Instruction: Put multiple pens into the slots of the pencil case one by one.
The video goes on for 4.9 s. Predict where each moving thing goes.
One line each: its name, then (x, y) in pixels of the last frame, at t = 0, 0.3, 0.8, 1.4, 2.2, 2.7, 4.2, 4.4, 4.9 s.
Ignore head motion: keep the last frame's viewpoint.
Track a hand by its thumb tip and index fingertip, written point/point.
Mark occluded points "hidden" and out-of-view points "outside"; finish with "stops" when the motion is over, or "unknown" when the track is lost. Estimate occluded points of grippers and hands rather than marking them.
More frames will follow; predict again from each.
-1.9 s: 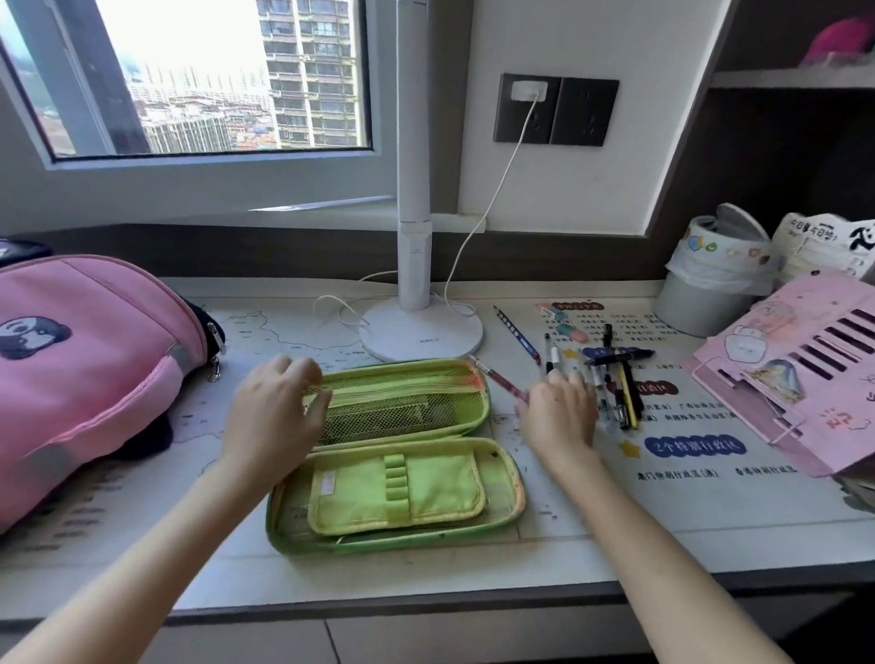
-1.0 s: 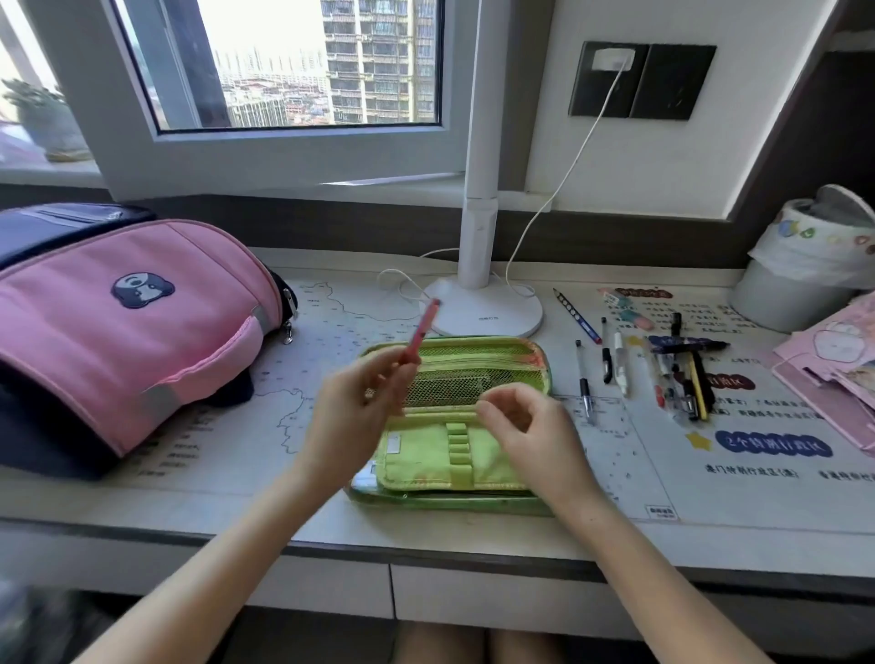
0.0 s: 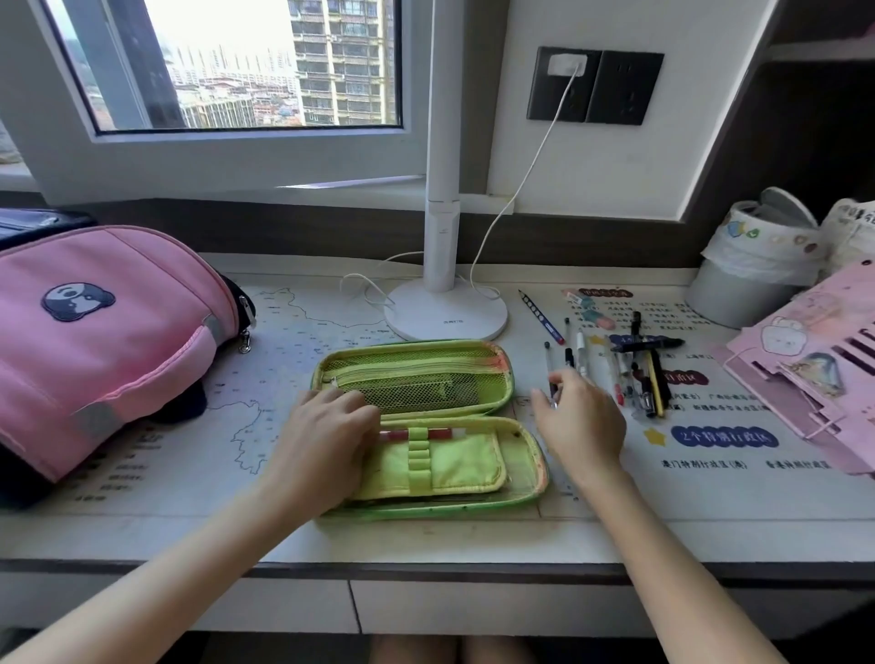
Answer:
clear pen with black grip: (551, 372) (540, 359) (369, 346) (365, 446) (406, 446) stops
clear pen with black cap: (569, 345) (569, 345) (569, 345) (569, 345) (568, 348) (451, 358) (416, 457) stops
translucent pen with red tip: (614, 375) (614, 375) (614, 375) (614, 375) (614, 375) (614, 375) hidden hidden (510, 369)
left hand: (361, 445)/(367, 445) (358, 421)/(367, 402) (374, 381)/(379, 383) (337, 459)/(343, 455) (380, 444)/(385, 446) (428, 383)/(439, 372) (395, 403)/(396, 393) (398, 400)/(399, 394) (463, 382)/(466, 373)
right hand: (539, 385)/(552, 377) (552, 383)/(553, 401) (431, 418)/(432, 411) (503, 427)/(500, 424) (555, 363)/(584, 374) (461, 392)/(456, 405) (610, 370)/(634, 370) (615, 383)/(635, 384) (510, 404)/(501, 413)

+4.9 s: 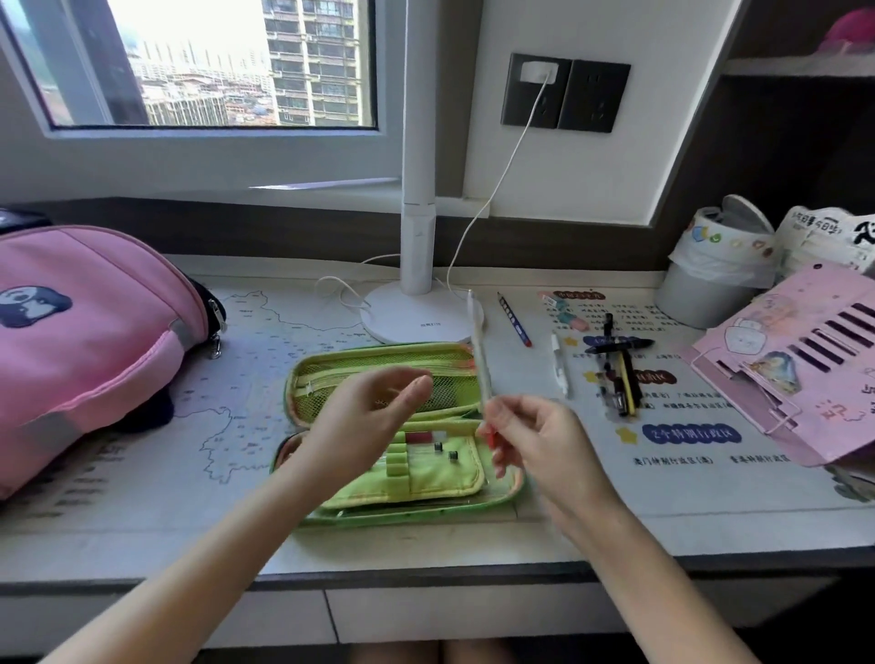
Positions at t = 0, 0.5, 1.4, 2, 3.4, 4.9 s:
translucent pen with red tip: (483, 372) (328, 441) (366, 474) (385, 473) stops
blue patterned pencil: (514, 320) (514, 320) (514, 320) (514, 320) (339, 474) (364, 487)
left hand: (437, 386)/(440, 377) (297, 455)/(317, 426) (365, 480)/(354, 478) (386, 452)/(379, 442) (308, 472)/(306, 478) (421, 402)/(421, 405)
right hand: (483, 406)/(475, 416) (473, 437)/(475, 440) (453, 453)/(455, 454) (503, 387)/(501, 399) (481, 438)/(482, 443) (621, 387)/(643, 404)

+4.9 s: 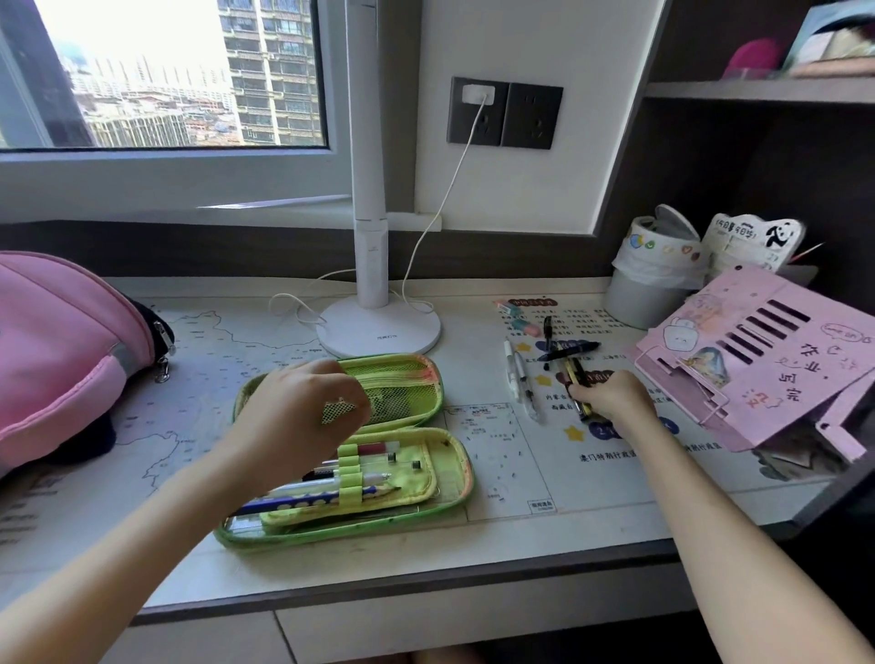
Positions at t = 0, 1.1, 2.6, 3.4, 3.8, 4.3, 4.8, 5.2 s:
slim black pen: (582, 383) (261, 501) (316, 523) stops
yellow pencil: (576, 387) (576, 387) (483, 419) (410, 448) (378, 461) stops
thick black pen: (569, 352) (569, 352) (522, 422) (490, 437) (467, 427) (314, 467) (321, 471) (321, 471)
pale gel pen with black grip: (558, 392) (558, 392) (475, 404) (308, 488) (337, 488) stops
left hand: (369, 412)/(370, 415) (283, 512)/(267, 497) (294, 437)/(309, 394) (288, 456)/(312, 433) (287, 473)/(311, 425) (233, 402)/(268, 397) (371, 359)/(376, 362) (491, 346)/(482, 359)
right hand: (570, 388)/(591, 402) (435, 439)/(430, 463) (510, 434)/(504, 447) (328, 490)/(322, 463) (481, 429)/(486, 419) (338, 451)/(345, 443) (536, 340)/(548, 363) (543, 341)/(555, 355)

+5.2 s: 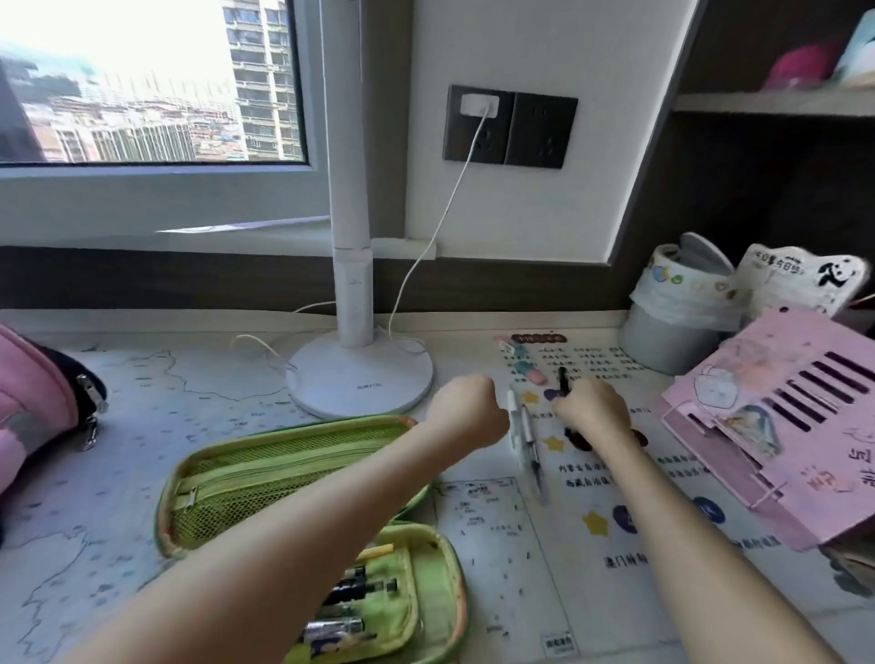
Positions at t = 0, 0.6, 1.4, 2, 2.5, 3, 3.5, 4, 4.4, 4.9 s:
green pencil case: (312, 541) (312, 541) (312, 541) (312, 541) (312, 541) (312, 541) (312, 541) (312, 541) (306, 543) (280, 566)
white pen: (515, 424) (520, 449) (318, 588) outside stops
black gel pen: (565, 387) (543, 446) (510, 441) (250, 612) (241, 570) (259, 586) stops
clear mechanical pen: (532, 452) (548, 474) (494, 443) (251, 611) (248, 654) stops
pink and teal erasers: (522, 361) (522, 361) (522, 361) (522, 361) (522, 361) (522, 361) (522, 361) (504, 340) (489, 355) (405, 566)
left hand: (494, 405)/(482, 422) (511, 417)/(505, 419) (257, 625)/(273, 616) (157, 632)/(161, 633) outside/(172, 534) (202, 580)/(228, 471) (333, 395)/(346, 382) (313, 397)/(317, 387) (295, 429)/(292, 427) (264, 423)/(264, 428)
right hand: (554, 393)/(569, 410) (542, 476)/(553, 482) (517, 490)/(529, 476) (307, 621)/(317, 604) (297, 550)/(303, 531) (312, 529)/(299, 507) (528, 376)/(536, 374) (511, 341)/(516, 337) (501, 353)/(498, 363) (376, 575)/(396, 576)

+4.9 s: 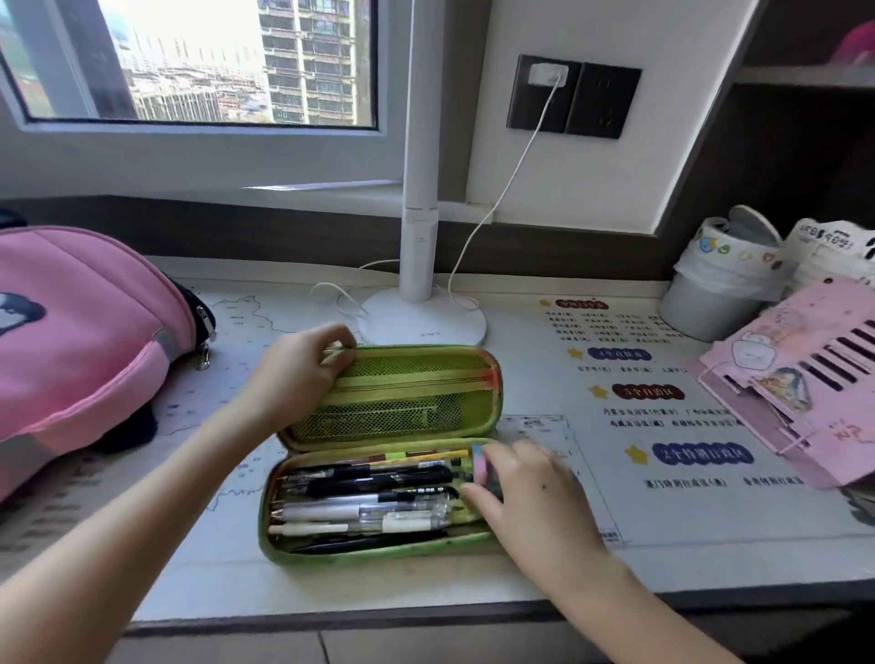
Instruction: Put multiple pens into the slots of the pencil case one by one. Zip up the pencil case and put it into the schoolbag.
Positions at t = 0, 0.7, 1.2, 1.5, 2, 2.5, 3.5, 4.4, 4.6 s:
green pencil case: (386, 455) (419, 495) (392, 503) (397, 493) (393, 492) (391, 512) (405, 505) (420, 501) (404, 513)
left hand: (359, 350)/(360, 353) (342, 517)/(332, 515) (316, 477)/(328, 478) (319, 419)/(337, 443) (277, 436)/(275, 460) (291, 578)/(262, 634) (362, 579)/(418, 427) (357, 577)/(427, 443) (375, 577)/(399, 436)
right hand: (459, 469)/(474, 473) (497, 509)/(504, 428) (386, 576)/(368, 436) (379, 566)/(368, 447) (371, 563)/(368, 443) (372, 566)/(367, 440) (393, 577)/(404, 594) (459, 419)/(451, 383) (410, 571)/(383, 430)

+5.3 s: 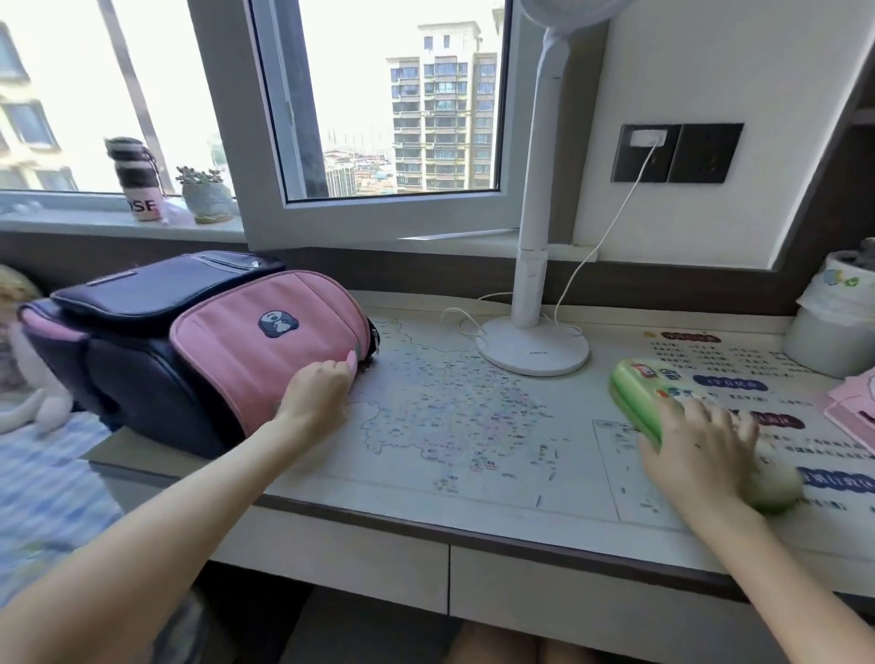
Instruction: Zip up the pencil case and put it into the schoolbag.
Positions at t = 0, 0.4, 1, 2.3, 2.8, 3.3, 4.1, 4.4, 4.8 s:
pink and navy schoolbag: (205, 349) (276, 381) (446, 392) (448, 399) (444, 426) (432, 432) (459, 453) (456, 447) (460, 423)
left hand: (327, 396)/(346, 354) (404, 457)/(414, 463) (528, 507)/(561, 490) (282, 313)/(338, 302) (332, 321)/(394, 332) (453, 381)/(433, 380) outside (587, 597)/(580, 564) (422, 372)/(418, 325)
right hand: (641, 437)/(664, 410) (555, 408)/(558, 385) (617, 469)/(606, 469) (353, 425)/(347, 439) (390, 610)/(394, 623) (418, 598)/(426, 631) (676, 427)/(706, 401) (659, 459)/(696, 395) (694, 473)/(697, 378)

